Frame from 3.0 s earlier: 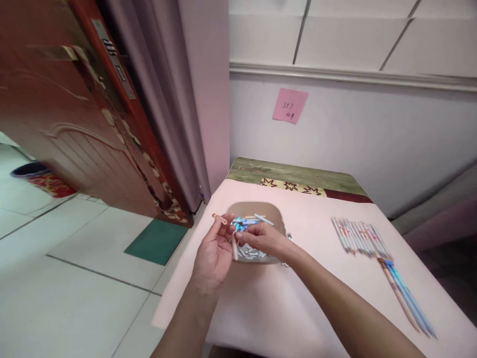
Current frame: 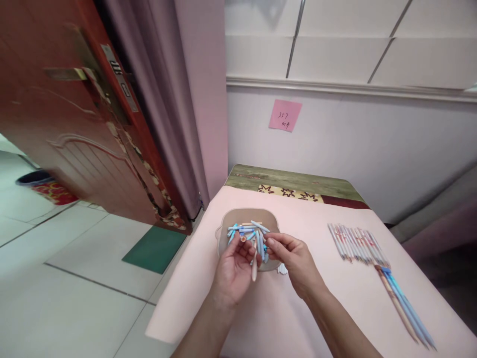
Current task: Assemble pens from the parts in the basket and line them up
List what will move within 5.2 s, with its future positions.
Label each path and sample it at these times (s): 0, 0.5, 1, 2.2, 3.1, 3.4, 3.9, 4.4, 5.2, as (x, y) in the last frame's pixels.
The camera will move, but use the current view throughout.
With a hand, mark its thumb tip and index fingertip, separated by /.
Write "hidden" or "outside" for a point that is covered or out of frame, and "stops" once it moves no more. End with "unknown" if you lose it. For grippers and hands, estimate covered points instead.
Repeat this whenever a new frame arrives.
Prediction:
peach upper pen barrel with brown end: (242, 238) (249, 240) (255, 242) (221, 235) (246, 241) (254, 246) (265, 252) (268, 254) (280, 257)
cream lower pen barrel: (254, 270) (258, 274) (264, 280) (232, 268) (254, 280) (261, 290) (271, 293) (309, 279) (337, 296)
white ink refill: hidden hidden hidden hidden (273, 233) (272, 245) (280, 255) (315, 269) (311, 275)
left hand: (240, 235)/(244, 240) (247, 238)/(250, 241) (254, 239)/(257, 238) (218, 234)/(222, 238) (243, 237)/(246, 244) (251, 241)/(254, 250) (262, 247)/(263, 252) (269, 251)/(268, 255) (286, 255)/(289, 257)
right hand: (269, 240)/(265, 238) (269, 239)/(270, 239) (265, 245)/(260, 244) (243, 247)/(247, 244) (266, 230)/(269, 243) (270, 242)/(267, 249) (278, 263)/(270, 268) (314, 275)/(310, 274) (329, 291)/(324, 280)

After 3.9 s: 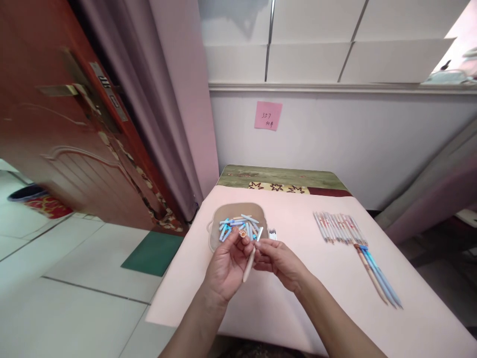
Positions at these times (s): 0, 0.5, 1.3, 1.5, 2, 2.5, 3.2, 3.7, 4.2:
peach upper pen barrel with brown end: (243, 234) (248, 237) (260, 239) (263, 239) (278, 242) (284, 236) (278, 245) (240, 261) (247, 248)
cream lower pen barrel: (249, 266) (289, 258) (305, 264) (306, 264) (310, 257) (304, 249) (297, 261) (275, 285) (267, 266)
white ink refill: (259, 237) (294, 249) (285, 250) (283, 248) (292, 247) hidden hidden hidden hidden
left hand: (241, 230)/(242, 234) (248, 234)/(248, 237) (265, 237)/(267, 239) (269, 238)/(271, 240) (284, 240)/(284, 243) (295, 239)/(297, 242) (294, 252)/(293, 253) (258, 272)/(260, 266) (258, 253)/(260, 250)
right hand: (256, 243)/(251, 249) (292, 254)/(290, 254) (298, 261)/(295, 254) (300, 261)/(297, 258) (308, 255)/(304, 251) (311, 252)/(306, 248) (303, 260)/(304, 265) (275, 291)/(278, 293) (271, 274)/(274, 281)

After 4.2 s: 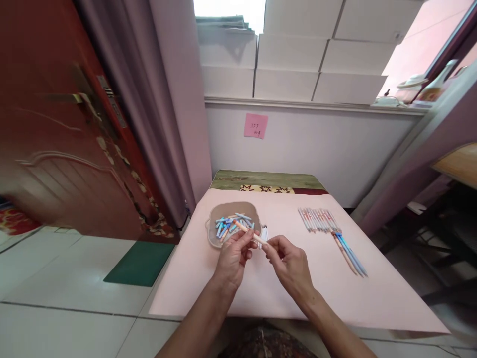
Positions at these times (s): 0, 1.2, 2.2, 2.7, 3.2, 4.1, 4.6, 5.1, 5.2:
peach upper pen barrel with brown end: (245, 230) (273, 205) (277, 211) (279, 210) (272, 210) (277, 207) (279, 208) (285, 217) (287, 219)
cream lower pen barrel: (262, 242) (282, 209) (286, 223) (287, 222) (283, 221) (287, 212) (291, 212) (294, 221) (297, 222)
left hand: (255, 231)/(255, 231) (282, 212)/(279, 216) (217, 220)/(220, 220) (227, 225)/(232, 224) (228, 221)/(230, 225) (266, 197)/(265, 199) (269, 199)/(268, 202) (279, 205)/(274, 210) (281, 207)/(276, 211)
right hand: (266, 245)/(267, 254) (277, 222)/(278, 230) (282, 223)/(278, 228) (284, 222)/(279, 227) (278, 222)/(272, 228) (284, 223)/(280, 228) (285, 227)/(282, 233) (287, 236)/(287, 239) (289, 237)/(289, 240)

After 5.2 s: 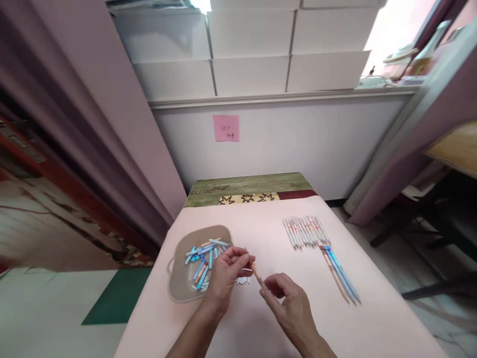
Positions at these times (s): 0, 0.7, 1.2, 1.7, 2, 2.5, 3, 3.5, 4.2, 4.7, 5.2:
peach upper pen barrel with brown end: (256, 273) (327, 259) stops
cream lower pen barrel: (265, 289) (338, 282) (335, 279) (337, 288) (339, 293) stops
left hand: (249, 253)/(246, 255) (261, 280)/(258, 275) (239, 279)/(238, 278) (168, 262)/(168, 263) (198, 266)/(200, 268) (194, 261)/(196, 258) (189, 256)/(196, 255) (183, 262)/(189, 261) (199, 265)/(202, 267) (202, 263)/(201, 267) (168, 269)/(170, 268)
right hand: (264, 290)/(265, 292) (338, 279)/(337, 281) (334, 276)/(336, 278) (309, 273)/(314, 277) (277, 281)/(281, 286) (279, 289)/(283, 297) (273, 281)/(275, 287) (239, 268)/(241, 276) (236, 280)/(236, 288) (237, 285)/(237, 293) (216, 268)/(212, 270)

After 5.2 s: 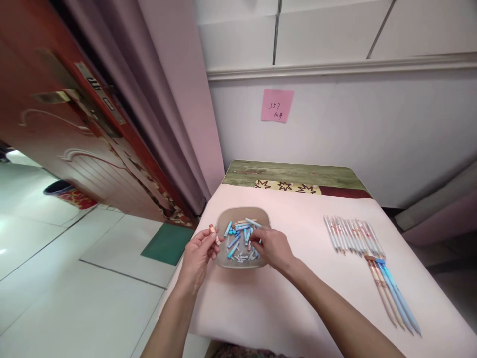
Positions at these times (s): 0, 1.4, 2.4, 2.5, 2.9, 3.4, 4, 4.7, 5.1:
peach upper pen barrel with brown end: (215, 235) (221, 220) (236, 231) (237, 231) (239, 230) (236, 230) (238, 230) (242, 236) (245, 242)
left hand: (218, 233)/(217, 232) (223, 218)/(224, 220) (236, 232)/(237, 229) (234, 231)/(235, 228) (236, 229)/(238, 226) (246, 229)/(244, 227) (236, 226)/(235, 225) (240, 230)/(243, 231) (243, 232)/(245, 237)
right hand: (256, 243)/(251, 244) (235, 248)/(234, 248) (249, 230)/(250, 230) (248, 231)/(248, 229) (248, 236)/(250, 233) (251, 230)/(251, 227) (251, 233)/(252, 232) (250, 240)/(247, 233) (257, 239)/(253, 236)

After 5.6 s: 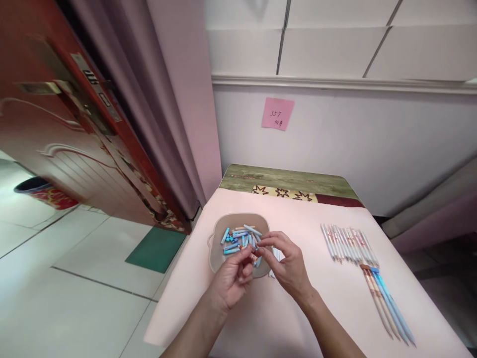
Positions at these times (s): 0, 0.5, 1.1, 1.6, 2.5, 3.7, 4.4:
peach upper pen barrel with brown end: (253, 254) (254, 256) (250, 248) (248, 249) (218, 240) (219, 241) (210, 240)
left hand: (252, 245)/(252, 250) (254, 249)/(254, 252) (247, 243)/(251, 242) (250, 249)/(250, 244) (217, 241)/(217, 240) (219, 241)/(220, 240) (209, 239)/(213, 237)
right hand: (263, 249)/(259, 246) (260, 252)/(255, 251) (262, 251)/(258, 250) (262, 253)/(259, 253) (263, 242)/(260, 243) (256, 238)/(256, 238) (259, 231)/(258, 233)

